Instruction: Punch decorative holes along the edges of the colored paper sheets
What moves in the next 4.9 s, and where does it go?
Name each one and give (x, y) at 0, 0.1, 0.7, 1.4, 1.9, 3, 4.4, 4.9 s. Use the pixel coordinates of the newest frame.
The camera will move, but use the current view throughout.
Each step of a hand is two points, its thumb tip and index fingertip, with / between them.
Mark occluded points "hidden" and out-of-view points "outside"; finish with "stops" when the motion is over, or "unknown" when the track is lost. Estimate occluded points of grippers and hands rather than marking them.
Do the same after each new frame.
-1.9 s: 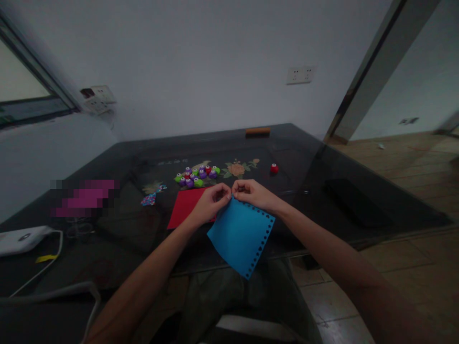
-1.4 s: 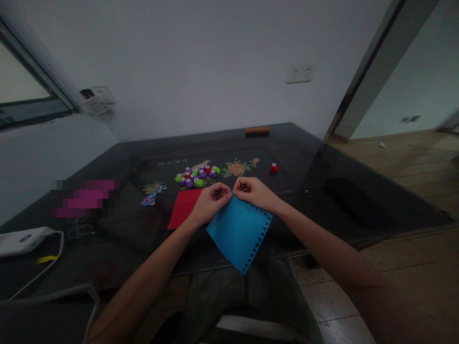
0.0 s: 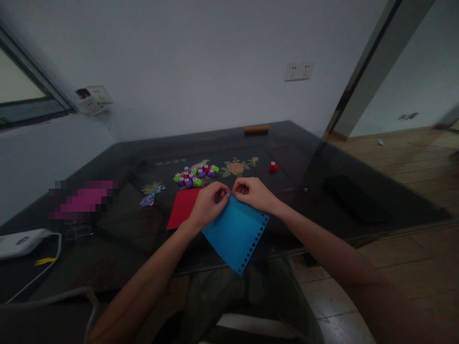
blue paper sheet with punched edges: (236, 231) (235, 231) (235, 231) (235, 229) (234, 229) (269, 218) (265, 221) (265, 221)
right hand: (238, 195)/(235, 196) (238, 195)/(235, 196) (237, 196)/(234, 196) (235, 193)/(234, 194) (235, 194)/(233, 195) (264, 186)/(265, 188) (259, 188)/(259, 190) (259, 188)/(259, 189)

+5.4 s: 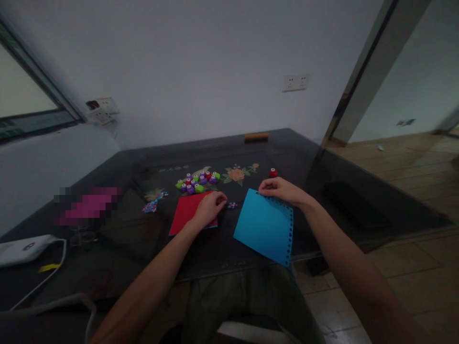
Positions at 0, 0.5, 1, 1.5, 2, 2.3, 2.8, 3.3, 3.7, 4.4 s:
blue paper sheet with punched edges: (265, 226) (265, 204) (237, 189) (239, 189) (246, 179) (247, 179) (248, 178) (249, 178) (251, 180) (288, 182)
left hand: (225, 202)/(227, 201) (235, 198)/(240, 211) (227, 192)/(237, 191) (230, 194)/(235, 192) (240, 206)/(236, 209) (238, 204)/(235, 207) (235, 198)/(233, 203) (235, 198)/(234, 202) (237, 200)/(236, 206) (253, 220)/(256, 222)
right hand: (259, 194)/(259, 195) (260, 176)/(262, 178) (241, 215)/(237, 214) (256, 185)/(258, 183) (263, 181)/(266, 179) (264, 180)/(267, 179) (265, 179)/(268, 179) (266, 178)/(269, 179) (267, 178)/(270, 176) (301, 183)/(303, 174)

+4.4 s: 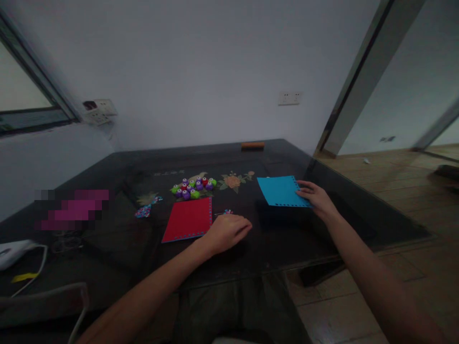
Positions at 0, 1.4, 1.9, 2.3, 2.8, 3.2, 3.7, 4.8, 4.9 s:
blue paper sheet with punched edges: (283, 191) (275, 204) stops
left hand: (249, 227)/(251, 229) (267, 227)/(271, 217) (266, 225)/(270, 217) (264, 223)/(268, 216) (263, 223)/(268, 216) (263, 223)/(266, 213) (263, 225)/(266, 215) (179, 201)/(181, 200) (180, 202)/(181, 201)
right hand: (295, 192)/(297, 183) (295, 196)/(294, 192) (286, 204)/(282, 195) (287, 204)/(283, 195) (287, 205)/(283, 196) (295, 196)/(291, 190) (298, 195)/(294, 191) (219, 191)/(216, 190) (211, 195)/(211, 194)

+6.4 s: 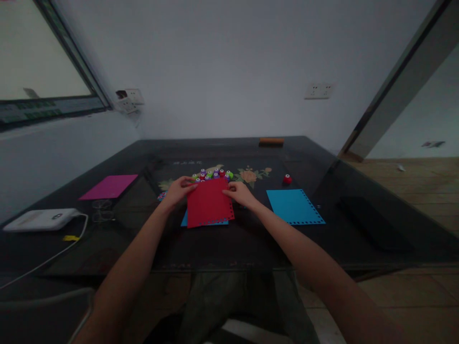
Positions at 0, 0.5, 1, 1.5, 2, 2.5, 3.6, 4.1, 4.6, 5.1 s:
red paper sheet: (210, 202) (220, 185) (224, 183) (224, 183) (206, 168) (189, 164) (201, 166) (238, 167) (237, 167) (243, 172)
purple mini craft punch: hidden hidden hidden hidden hidden (226, 177) (237, 183) hidden hidden hidden
left hand: (199, 185)/(195, 182) (212, 192)/(213, 197) (217, 200)/(211, 210) (218, 203)/(209, 211) (209, 190)/(204, 199) (201, 183)/(199, 187) (207, 186)/(206, 192) (242, 188)/(243, 185) (238, 192)/(240, 188) (241, 196)/(243, 193)
right hand: (223, 192)/(226, 195) (234, 175)/(237, 179) (239, 170)/(242, 174) (239, 169)/(240, 174) (238, 172)/(239, 182) (225, 177)/(233, 178) (233, 186)/(238, 185) (240, 195)/(239, 184) (245, 197)/(244, 185) (242, 194)/(247, 193)

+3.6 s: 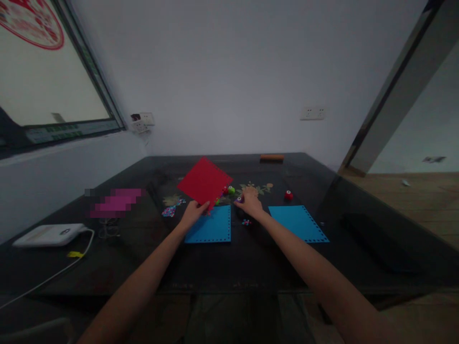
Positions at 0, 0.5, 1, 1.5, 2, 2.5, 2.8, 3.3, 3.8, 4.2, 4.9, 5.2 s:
red paper sheet: (206, 183) (240, 185) (239, 184) (245, 189) (246, 191) (261, 180) (265, 180) (265, 183) (263, 182) (260, 183) (254, 183) (254, 184)
purple mini craft punch: (240, 199) hidden hidden hidden hidden (239, 208) stops
left hand: (211, 202)/(210, 208) (244, 205)/(245, 202) (241, 209)/(243, 205) (244, 213)/(246, 209) (242, 212)/(245, 211) (239, 205)/(243, 207) (241, 208)/(241, 198) (243, 208)/(243, 203) (245, 211)/(243, 206) (246, 211)/(244, 205) (243, 208)/(243, 203) (242, 207)/(243, 203)
right hand: (236, 202)/(241, 200) (243, 211)/(241, 201) (247, 214)/(247, 202) (245, 210)/(249, 209) (248, 206)/(251, 207) (256, 196)/(258, 195) (257, 196)/(259, 192) (254, 198)/(256, 195) (253, 198)/(255, 196) (251, 199)/(254, 193) (249, 200)/(252, 195) (248, 201)/(254, 191)

